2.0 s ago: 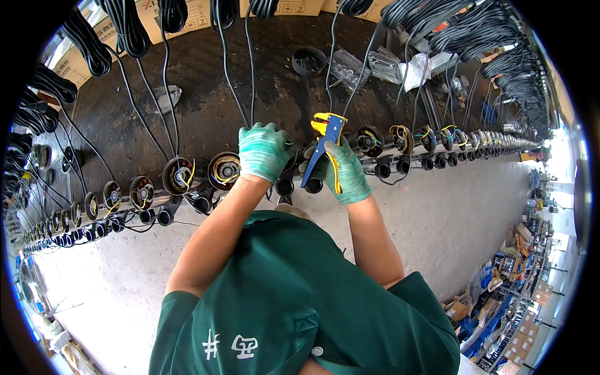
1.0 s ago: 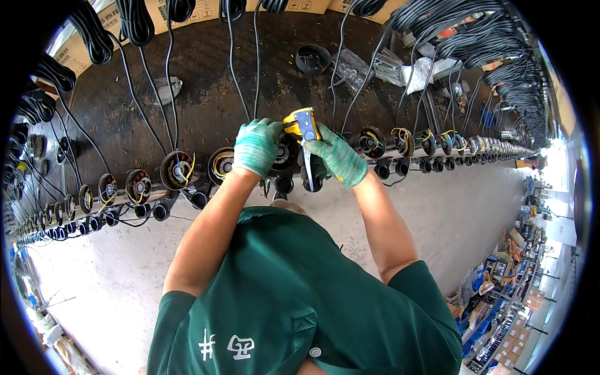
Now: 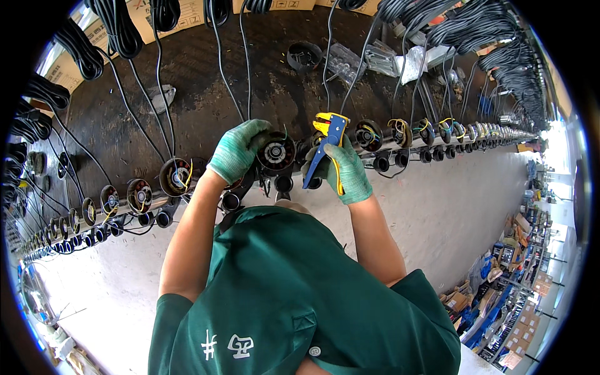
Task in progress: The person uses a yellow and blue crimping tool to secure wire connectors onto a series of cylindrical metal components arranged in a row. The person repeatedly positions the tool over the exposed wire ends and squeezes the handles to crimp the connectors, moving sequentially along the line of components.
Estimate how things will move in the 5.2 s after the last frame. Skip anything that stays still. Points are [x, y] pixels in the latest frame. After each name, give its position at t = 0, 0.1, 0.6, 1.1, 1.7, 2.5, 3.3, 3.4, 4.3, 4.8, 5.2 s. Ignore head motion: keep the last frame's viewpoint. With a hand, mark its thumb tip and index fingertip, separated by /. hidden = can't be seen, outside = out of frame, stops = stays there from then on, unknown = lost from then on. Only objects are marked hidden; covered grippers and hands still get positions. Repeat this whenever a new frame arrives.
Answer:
yellow and blue crimping tool: [328, 144] [330, 146] [331, 147] [320, 146] [319, 144] [331, 123] [388, 153] [385, 154] [361, 140] [362, 132] [362, 127]
left hand: [263, 138]/[270, 125] [263, 146]/[273, 134] [286, 142]/[292, 134] [290, 134]/[289, 126] [288, 134]/[288, 127] [282, 130]/[281, 124] [331, 141]/[318, 133] [337, 141]/[324, 133] [326, 129]/[331, 121] [331, 128]/[331, 122] [331, 125]/[330, 120]
right hand: [329, 145]/[322, 131] [331, 147]/[324, 133] [331, 150]/[326, 134] [316, 151]/[312, 134] [315, 153]/[309, 132] [332, 129]/[320, 110] [389, 159]/[380, 140] [386, 161]/[380, 139] [361, 147]/[355, 125] [364, 138]/[353, 122] [362, 133]/[349, 124]

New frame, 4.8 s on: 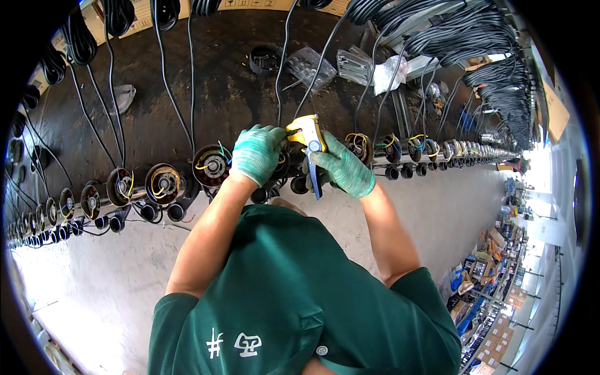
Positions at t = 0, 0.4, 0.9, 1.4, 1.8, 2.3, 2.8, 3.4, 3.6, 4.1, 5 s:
yellow and blue crimping tool: [312, 147] [315, 142] [324, 146] [331, 156] [329, 156] [322, 153] [317, 153] [316, 154] [315, 152] [323, 147] [332, 158]
left hand: [280, 141]/[281, 134] [280, 138]/[280, 132] [269, 137]/[269, 124] [262, 170]/[259, 162] [289, 137]/[284, 130] [281, 145]/[279, 133] [273, 144]/[280, 135] [277, 145]/[281, 137] [277, 144]/[280, 137] [268, 140]/[271, 125] [277, 158]/[283, 147]
right hand: [312, 155]/[305, 136] [312, 149]/[302, 137] [325, 152]/[315, 134] [332, 164]/[323, 141] [329, 165]/[321, 143] [320, 162]/[316, 138] [325, 161]/[306, 144] [319, 158]/[306, 150] [316, 158]/[304, 149] [326, 152]/[315, 131] [335, 161]/[322, 142]

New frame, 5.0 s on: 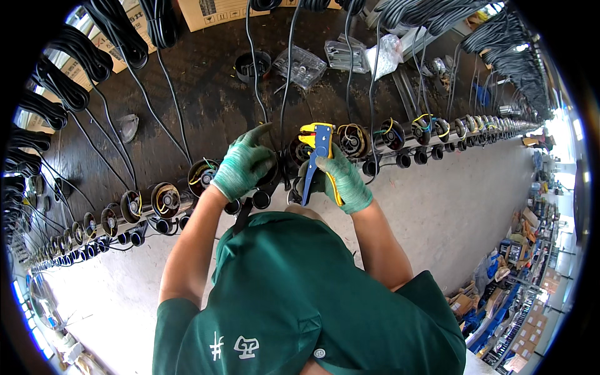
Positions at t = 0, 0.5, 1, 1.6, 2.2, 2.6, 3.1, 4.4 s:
yellow and blue crimping tool: [319, 155] [299, 149] [302, 147] [304, 148] [351, 135] [372, 150] [366, 150] [361, 153]
left hand: [268, 163]/[271, 152] [266, 147]/[266, 140] [270, 149]/[270, 140] [270, 151]/[271, 142] [267, 143]/[266, 130] [304, 156]/[302, 144] [317, 133]/[310, 127] [328, 148]/[328, 139]
right hand: [319, 158]/[308, 140] [300, 154]/[286, 137] [303, 153]/[287, 139] [300, 153]/[289, 140] [351, 138]/[341, 121] [373, 154]/[364, 140] [370, 156]/[357, 137] [361, 160]/[350, 135]

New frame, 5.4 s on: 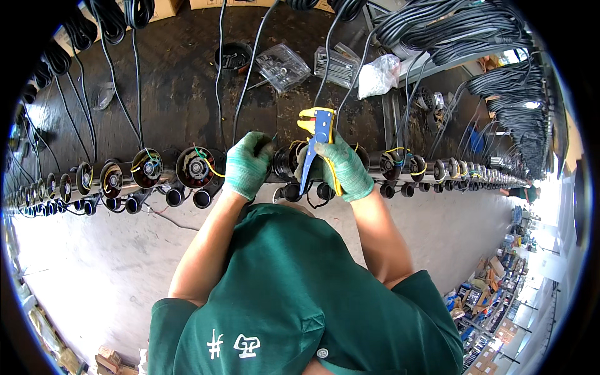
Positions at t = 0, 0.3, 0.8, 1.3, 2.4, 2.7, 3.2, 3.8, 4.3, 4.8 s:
yellow and blue crimping tool: [320, 142] [319, 155] [318, 160] [293, 154] [307, 143] [316, 156] [321, 158] [322, 163] [303, 163] [305, 159]
left hand: [269, 146]/[269, 140] [231, 140]/[237, 131] [250, 159]/[256, 152] [255, 134]/[251, 128] [254, 135]/[254, 127] [237, 146]/[234, 139] [252, 173]/[248, 166] [274, 165]/[273, 158] [273, 155]/[273, 148] [274, 155]/[272, 150]
right hand: [317, 149]/[304, 124] [316, 161]/[308, 138] [316, 167]/[307, 142] [291, 157]/[287, 139] [307, 145]/[296, 126] [316, 160]/[308, 137] [321, 162]/[311, 141] [321, 169]/[313, 143] [300, 168]/[292, 145] [300, 157]/[293, 151]

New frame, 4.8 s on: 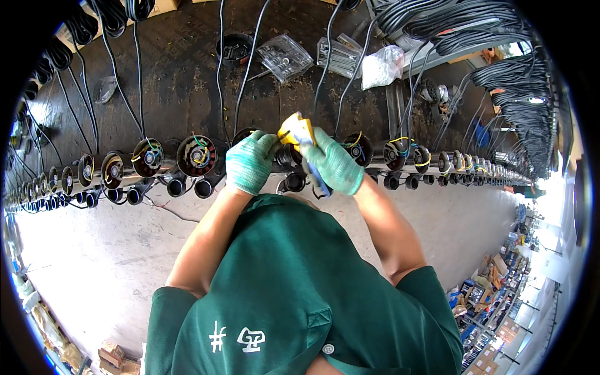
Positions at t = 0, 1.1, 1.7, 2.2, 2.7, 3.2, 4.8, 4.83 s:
yellow and blue crimping tool: [307, 147] [303, 151] [325, 126] [379, 143] [368, 154] [347, 150] [356, 146] [356, 146]
left hand: [275, 144]/[274, 138] [274, 140]/[272, 137] [271, 137]/[268, 134] [291, 148]/[300, 135] [303, 127]/[311, 118] [311, 129]/[312, 124] [293, 135]/[291, 123] [293, 136]/[291, 122]
right hand: [301, 145]/[295, 140] [302, 150]/[292, 135] [322, 131]/[317, 104] [377, 150]/[371, 132] [367, 160]/[364, 138] [347, 159]/[343, 133] [358, 147]/[349, 129] [359, 148]/[349, 130]

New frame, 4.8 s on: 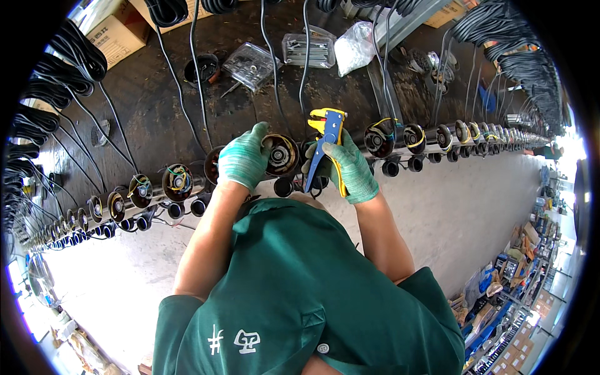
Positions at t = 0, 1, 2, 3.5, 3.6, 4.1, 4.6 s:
yellow and blue crimping tool: [327, 142] [322, 146] [319, 149] [312, 144] [312, 145] [314, 140] [320, 129]
left hand: [267, 143]/[263, 130] [277, 137]/[278, 125] [281, 145]/[282, 130] [277, 138]/[276, 126] [276, 138]/[276, 128] [280, 133]/[279, 123] [279, 131]/[280, 126]
right hand: [326, 144]/[319, 125] [319, 153]/[316, 128] [320, 152]/[305, 141] [310, 148]/[297, 128] [309, 149]/[296, 131] [310, 143]/[298, 132] [319, 129]/[303, 114]

